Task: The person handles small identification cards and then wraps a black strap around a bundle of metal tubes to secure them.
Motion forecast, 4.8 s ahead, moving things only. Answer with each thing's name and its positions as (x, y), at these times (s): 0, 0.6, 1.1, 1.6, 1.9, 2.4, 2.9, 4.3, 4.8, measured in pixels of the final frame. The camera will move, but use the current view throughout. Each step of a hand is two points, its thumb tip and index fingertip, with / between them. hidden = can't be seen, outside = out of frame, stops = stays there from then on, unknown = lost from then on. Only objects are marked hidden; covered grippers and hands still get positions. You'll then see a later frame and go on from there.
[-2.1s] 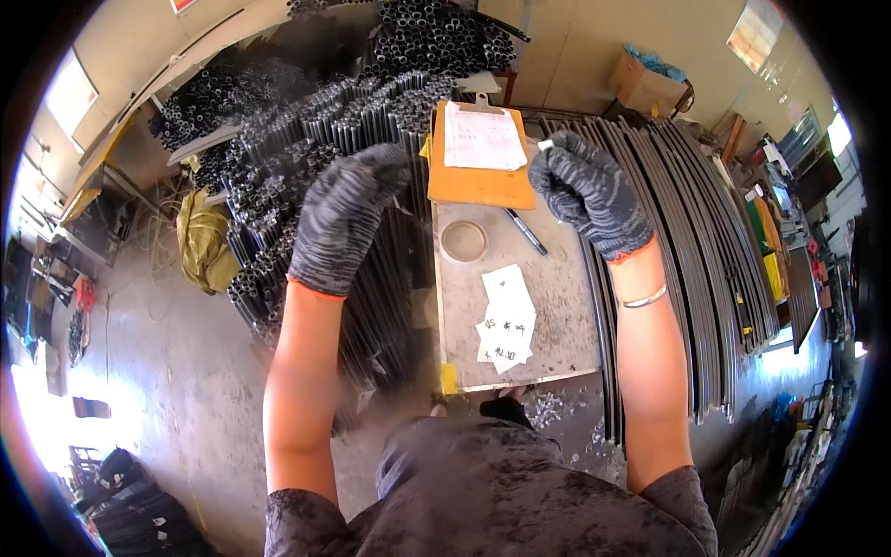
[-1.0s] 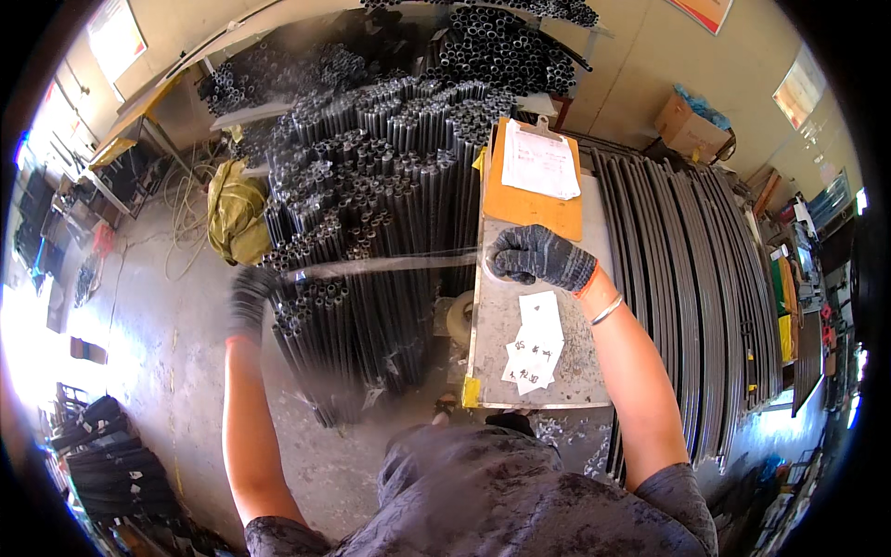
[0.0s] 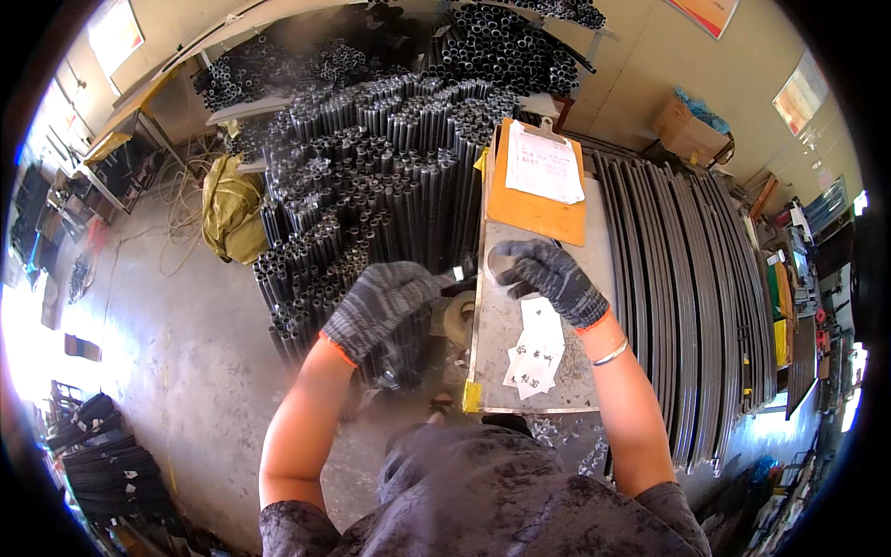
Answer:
strip of clear tape: (445, 281) (451, 309) (484, 304) (490, 311) (452, 292) (464, 306) (523, 404) (530, 409) (545, 349)
small metal blade: (458, 273) (453, 304) (487, 298) (501, 283) (565, 211) (548, 209) stops
left hand: (434, 289)/(437, 291) (418, 311)/(431, 299) (466, 342)/(472, 339) (484, 316)/(487, 311) (442, 305)/(446, 302) (455, 345)/(466, 326) (428, 383)/(429, 377) (515, 356)/(510, 327) (539, 358)/(539, 346)
right hand: (521, 265)/(508, 255) (463, 320)/(458, 310) (502, 310)/(507, 311) (522, 280)/(523, 285) (571, 213)/(571, 211) (471, 316)/(462, 307) (650, 393)/(649, 400) (537, 378)/(533, 379) (561, 361)/(563, 354)

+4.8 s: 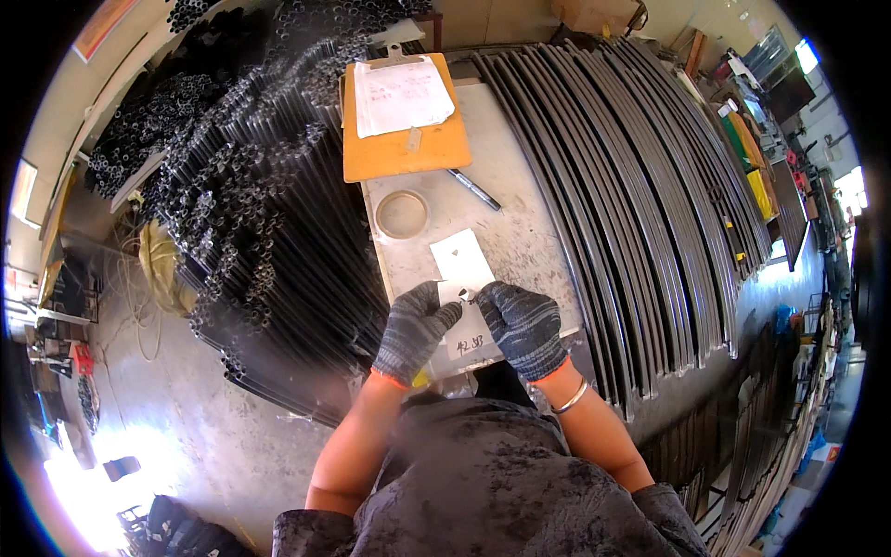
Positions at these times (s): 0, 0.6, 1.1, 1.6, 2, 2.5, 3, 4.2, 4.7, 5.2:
white handwritten identification card: (457, 294) (443, 292) (440, 299) (431, 331) (436, 343) (449, 337) (452, 296) (447, 299) (427, 278) (429, 291)
left hand: (462, 310)/(460, 296) (439, 316)/(436, 300) (436, 318)/(438, 298) (416, 335)/(434, 321) (373, 308)/(382, 298) (459, 346)/(451, 299) (450, 331)/(450, 327) (446, 342)/(452, 334) (398, 301)/(401, 304) (414, 317)/(410, 314)
right hand: (488, 307)/(489, 298) (456, 320)/(453, 310) (447, 308)/(451, 303) (448, 326)/(441, 295) (453, 320)/(452, 312) (449, 329)/(443, 305) (462, 319)/(466, 254) (454, 282)/(446, 267) (455, 280)/(485, 233) (429, 328)/(415, 308)

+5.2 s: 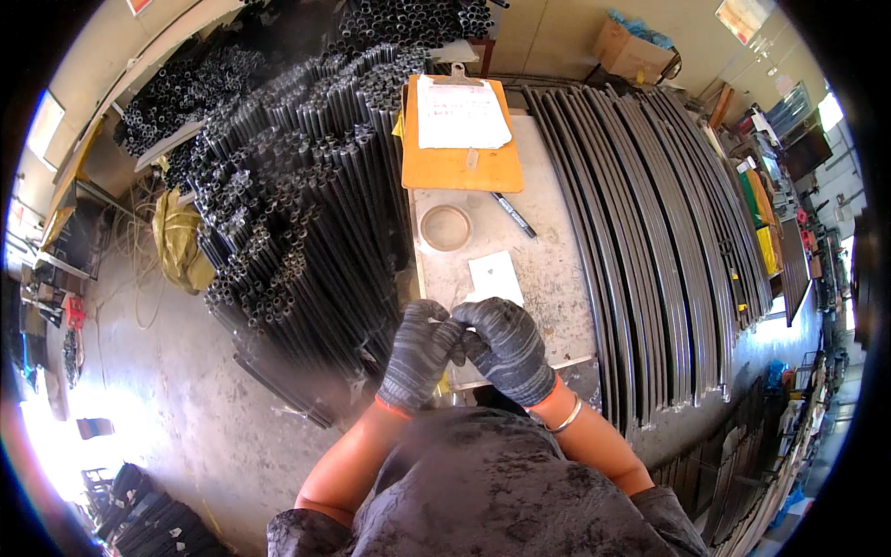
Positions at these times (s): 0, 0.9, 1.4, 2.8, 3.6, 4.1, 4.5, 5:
white handwritten identification card: (473, 301) (493, 302) (421, 258) (496, 386) (484, 356) (562, 324) (592, 343) (556, 325)
strip of clear tape: hidden hidden hidden (473, 361) (409, 334) (549, 305) (630, 283) (577, 288)
black marker pen: (514, 214) (514, 214) (514, 214) (514, 214) (479, 217) (511, 196) stops
left hand: (457, 323)/(453, 320) (479, 347)/(481, 348) (409, 287)/(411, 285) (474, 368)/(488, 359) (455, 317)/(476, 322) (555, 283)/(558, 287) (587, 327)/(593, 318) (557, 285)/(565, 275)
right hand: (469, 336)/(462, 314) (492, 352)/(492, 338) (571, 355)/(589, 323) (494, 368)/(487, 361) (498, 236)/(497, 224) (574, 376)/(551, 362) (629, 303)/(608, 287) (587, 297)/(591, 295)

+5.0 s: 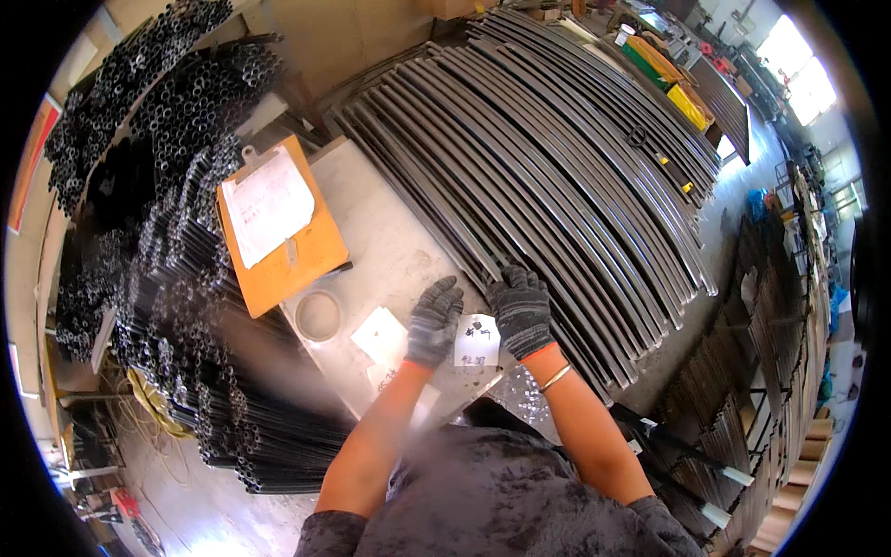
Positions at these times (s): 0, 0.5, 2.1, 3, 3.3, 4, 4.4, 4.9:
white handwritten identification card: (476, 341) (467, 352) (502, 303) (505, 300) (501, 305) (486, 285) (491, 284) (480, 284)
strip of clear tape: (480, 292) (469, 305) (484, 254) (487, 245) (484, 243) hidden hidden hidden
bundle of dark metal tubes: (480, 253) (467, 259) (469, 253) (470, 248) (468, 252) (463, 246) stops
left hand: (456, 303)/(460, 288) (457, 303)/(458, 278) (456, 296)/(454, 276) (457, 293)/(456, 276) (453, 295)/(452, 278) (434, 275)/(434, 264) (439, 278)/(438, 271) (432, 276)/(438, 269)
right hand: (495, 295)/(500, 289) (486, 323)/(480, 299) (521, 257)/(525, 240) (524, 239)/(529, 232) (519, 243)/(525, 229) (509, 228)/(519, 220) (517, 221)/(527, 215) (511, 225)/(525, 204)

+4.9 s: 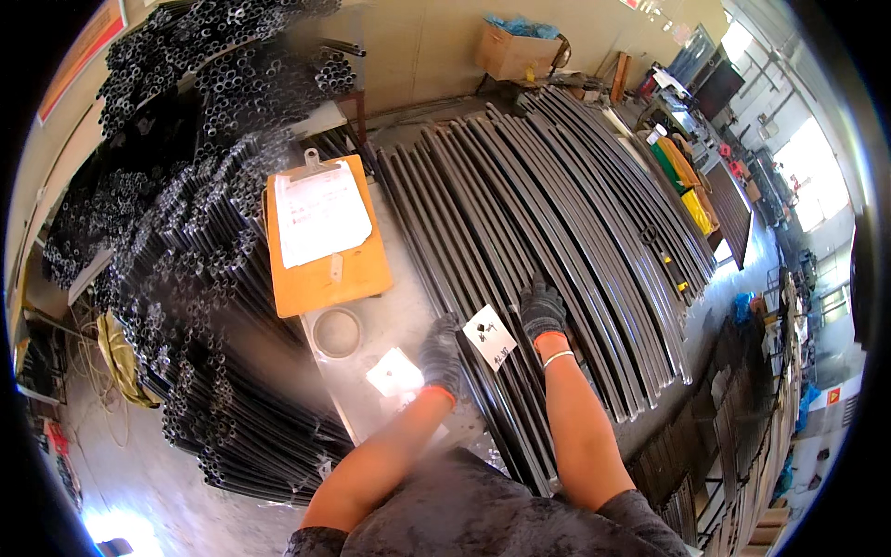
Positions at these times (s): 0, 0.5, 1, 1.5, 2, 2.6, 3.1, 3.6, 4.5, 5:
white handwritten identification card: (489, 337) (501, 351) (475, 333) (475, 356) (491, 350) (496, 364) (507, 344) (494, 337) (549, 387) (553, 398)
strip of clear tape: hidden hidden (497, 295) (504, 301) (514, 331) (494, 320) (474, 325) (455, 331) (494, 387) (500, 403)
bundle of dark metal tubes: (480, 295) (478, 302) (464, 302) (469, 312) (475, 313) (476, 307) (477, 304) (467, 305) (494, 335) (492, 329)
left hand: (452, 320)/(456, 316) (478, 329)/(479, 322) (429, 307)/(435, 298) (437, 313)/(445, 306) (459, 310)/(469, 309) (473, 318)/(477, 311) (463, 308)/(461, 300) (439, 321)/(453, 316) (488, 385)/(500, 387) (480, 383)/(499, 389)
right hand: (525, 290)/(541, 274) (514, 310)/(521, 303) (543, 284)/(542, 281) (538, 305)/(535, 292) (525, 323)/(519, 305) (498, 323)/(506, 309) (526, 307)/(532, 306) (523, 303)/(525, 289) (527, 392)/(525, 389) (520, 414)/(518, 403)

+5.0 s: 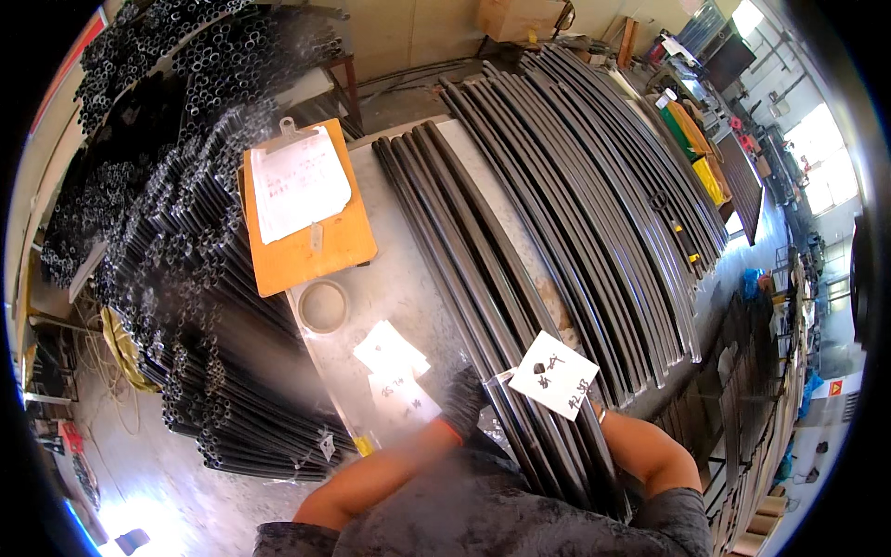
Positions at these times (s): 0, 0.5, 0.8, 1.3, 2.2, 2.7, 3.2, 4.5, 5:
white handwritten identification card: (554, 375) (507, 374) (476, 373) (421, 369) (442, 315) (548, 315) (497, 407) (483, 410) (496, 390)
strip of clear tape: (498, 379) hidden hidden hidden hidden hidden (483, 360) (472, 352) (479, 331)
bundle of dark metal tubes: (490, 299) (486, 307) (479, 303) (489, 301) (471, 292) (485, 312) (472, 314) (465, 320) (463, 316)
left hand: (476, 358)/(497, 364) (486, 360)/(499, 365) (462, 355)/(477, 357) (467, 330)/(465, 310) (496, 348)/(491, 335) (468, 327)/(459, 299) (443, 326)/(448, 311) (448, 350)/(454, 330) (450, 344)/(437, 319)
right hand: (519, 391)/(517, 379) (528, 406)/(526, 386) (531, 393)/(529, 370) (536, 366)/(536, 333) (467, 307)/(476, 280) (562, 281)/(554, 277) (506, 372)/(502, 364) (492, 372)/(494, 360) (509, 341)/(513, 335)

